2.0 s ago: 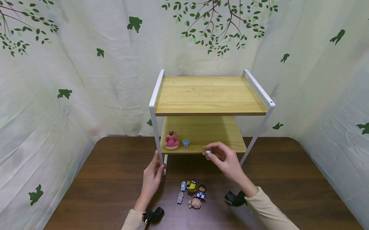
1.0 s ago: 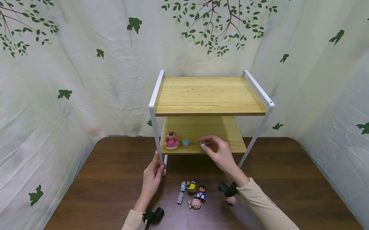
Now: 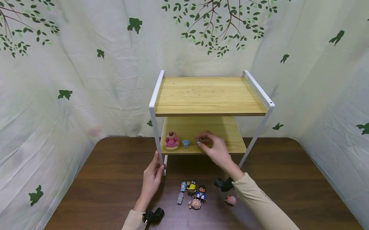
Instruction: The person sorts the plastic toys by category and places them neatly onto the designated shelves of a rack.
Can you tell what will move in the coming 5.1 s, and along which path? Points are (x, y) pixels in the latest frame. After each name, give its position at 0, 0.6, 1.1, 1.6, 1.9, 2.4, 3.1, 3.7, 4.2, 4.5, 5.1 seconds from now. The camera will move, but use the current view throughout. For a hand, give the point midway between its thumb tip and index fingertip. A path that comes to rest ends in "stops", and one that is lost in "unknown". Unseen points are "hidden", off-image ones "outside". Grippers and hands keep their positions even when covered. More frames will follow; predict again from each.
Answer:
right hand: (191, 141) (191, 141) (190, 142) (191, 142) (194, 140) (201, 143) (204, 152) (202, 164) (199, 172) (198, 178) (195, 189)

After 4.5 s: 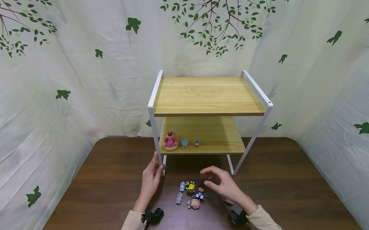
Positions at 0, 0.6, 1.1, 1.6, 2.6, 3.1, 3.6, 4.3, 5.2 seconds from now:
black-haired boy figure in blue: (199, 194) (199, 194) (199, 195) (199, 195) (203, 189) (205, 184) (206, 181) (209, 173) (213, 162)
right hand: (197, 177) (194, 189) (192, 195) (191, 196) (196, 187) (198, 182) (200, 178) (203, 172) (208, 160)

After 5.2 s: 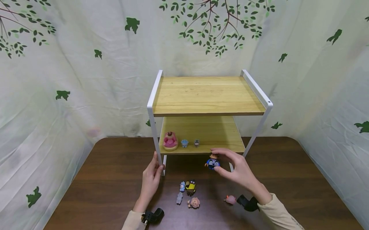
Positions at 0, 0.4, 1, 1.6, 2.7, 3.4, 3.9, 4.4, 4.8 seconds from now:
black-haired boy figure in blue: (213, 162) (213, 158) (215, 149) (212, 145) (211, 142) stops
right hand: (208, 160) (209, 157) (210, 146) (207, 141) (205, 138) (205, 138) (209, 139) (215, 144) (217, 148)

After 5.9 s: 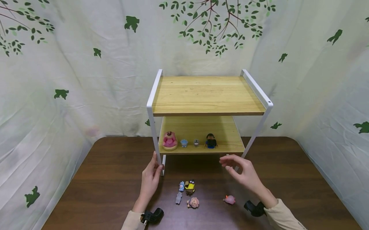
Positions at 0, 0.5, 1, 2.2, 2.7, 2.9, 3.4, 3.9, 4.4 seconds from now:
round pink toy with orange top: (229, 199) (229, 199) (229, 199) (229, 199) (229, 199) (229, 198) (225, 191) (223, 185) (224, 181)
right hand: (218, 164) (216, 170) (217, 177) (219, 195) (219, 197) (219, 198) (216, 191) (214, 184) (213, 181)

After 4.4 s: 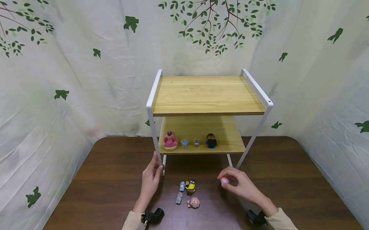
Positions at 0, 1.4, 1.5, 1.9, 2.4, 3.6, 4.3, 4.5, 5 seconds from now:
round pink toy with orange top: (224, 181) (227, 161) (227, 160) (228, 156) (228, 152) (227, 144) stops
right hand: (214, 181) (219, 162) (219, 161) (220, 156) (221, 152) (219, 143) stops

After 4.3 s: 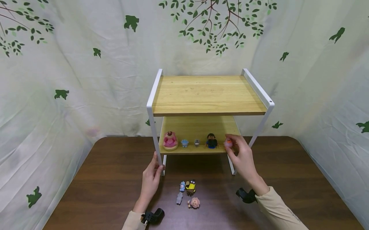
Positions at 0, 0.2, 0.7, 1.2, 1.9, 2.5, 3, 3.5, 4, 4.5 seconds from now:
right hand: (220, 141) (220, 141) (220, 140) (221, 139) (222, 142) (216, 151) (206, 163) (198, 176) (193, 189) (189, 198)

